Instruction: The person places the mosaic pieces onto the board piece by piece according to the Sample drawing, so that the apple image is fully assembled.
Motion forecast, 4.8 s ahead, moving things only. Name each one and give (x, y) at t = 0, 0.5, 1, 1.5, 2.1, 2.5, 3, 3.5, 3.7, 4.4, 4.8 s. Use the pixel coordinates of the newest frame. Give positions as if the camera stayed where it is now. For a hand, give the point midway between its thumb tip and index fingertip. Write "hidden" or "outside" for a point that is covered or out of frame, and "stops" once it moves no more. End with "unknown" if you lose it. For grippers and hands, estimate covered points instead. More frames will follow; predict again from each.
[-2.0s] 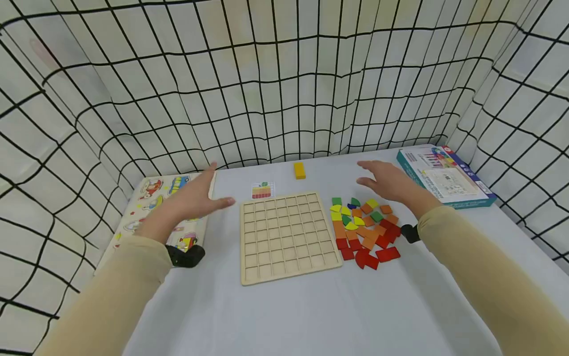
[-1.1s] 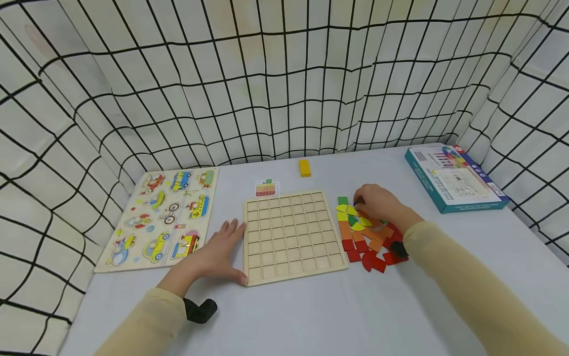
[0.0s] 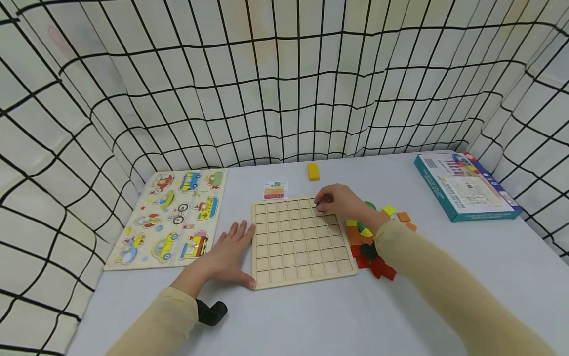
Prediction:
dark blue quarter-circle tile: (317, 205) (285, 214) stops
green quarter-circle tile: (370, 205) (370, 205) (370, 205) (370, 205) (370, 205) (370, 205) (368, 203) (352, 193) (324, 195) (294, 205) (294, 206)
right hand: (306, 206) (273, 212) (269, 215) (273, 212) (351, 187) (350, 198) (354, 204) (335, 194) (311, 195) (283, 201) (283, 203)

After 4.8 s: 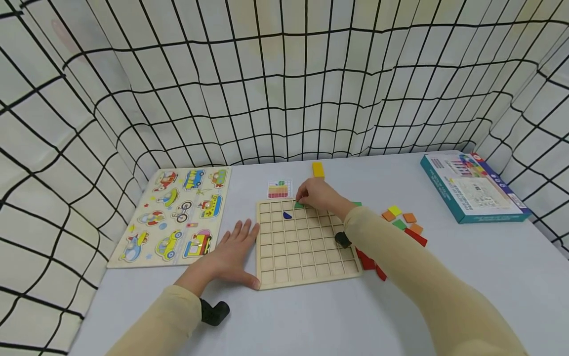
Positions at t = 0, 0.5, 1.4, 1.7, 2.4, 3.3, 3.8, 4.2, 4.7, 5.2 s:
green square tile: (399, 224) (399, 224) (398, 223) (401, 223) (334, 204) (309, 203) stops
right hand: (287, 202) (296, 193) (382, 223) (384, 224) (324, 200) (299, 200) (302, 197) (340, 201) (353, 226) (355, 227)

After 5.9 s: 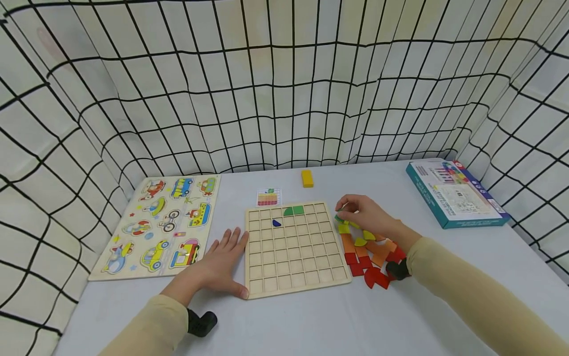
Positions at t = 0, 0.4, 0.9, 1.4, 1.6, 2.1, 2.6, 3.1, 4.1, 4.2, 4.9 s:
green quarter-circle tile: (340, 218) (310, 217) (301, 218) stops
green square tile: (346, 212) (346, 212) (346, 212) (346, 212) (346, 212) (345, 212) (344, 212) (343, 212) (288, 220) stops
right hand: (326, 214) (301, 213) (293, 214) (291, 215) (292, 217) (306, 202) (333, 211) (332, 210) (278, 216) (278, 217) (281, 224)

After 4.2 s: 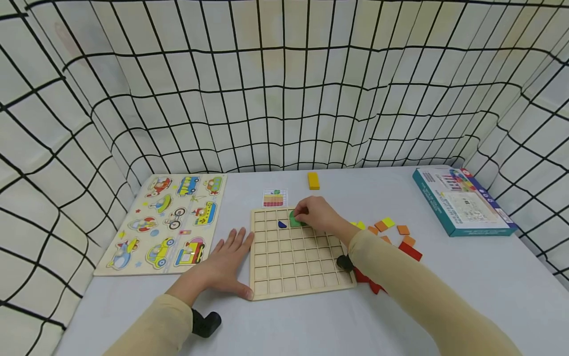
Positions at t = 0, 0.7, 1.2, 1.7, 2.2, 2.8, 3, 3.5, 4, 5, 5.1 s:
yellow quarter-circle tile: (360, 227) (360, 227) (360, 227) (360, 227) (360, 227) (356, 226) (356, 225) (327, 220) (272, 232) (260, 237) (260, 237)
right hand: (284, 218) (287, 225) (308, 217) (342, 216) (342, 223) (337, 225) (337, 225) (315, 216) (263, 228) (249, 234) (250, 234)

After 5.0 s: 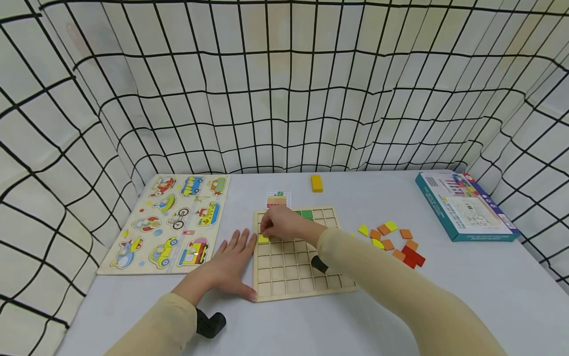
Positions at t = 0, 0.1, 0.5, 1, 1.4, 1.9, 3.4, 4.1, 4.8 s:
yellow square tile: (352, 237) (352, 237) (352, 237) (352, 237) (352, 237) (349, 238) (275, 236) stops
right hand: (253, 235) (253, 235) (254, 233) (321, 214) (339, 233) (337, 237) (265, 233) (264, 234) (338, 219)

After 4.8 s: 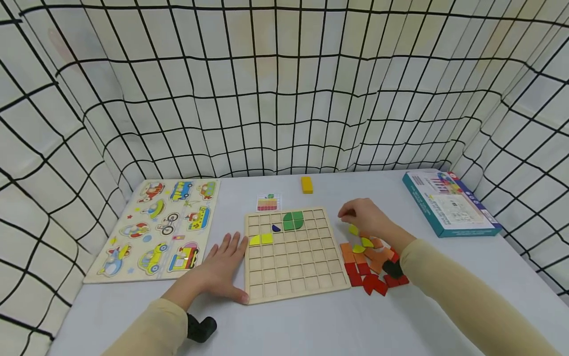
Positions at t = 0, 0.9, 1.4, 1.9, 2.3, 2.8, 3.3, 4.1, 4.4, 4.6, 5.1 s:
yellow quarter-circle tile: (353, 229) (351, 231) (301, 235) (278, 237) stops
yellow quarter-circle tile: (358, 249) (358, 249) (358, 249) (358, 249) (358, 249) (358, 249) (358, 249) (356, 248) (356, 248) (357, 249) (337, 233)
right hand: (328, 219) (335, 227) (290, 230) (266, 234) (266, 237) (285, 228) (341, 220) (343, 247) (344, 248) (345, 248) (322, 233)

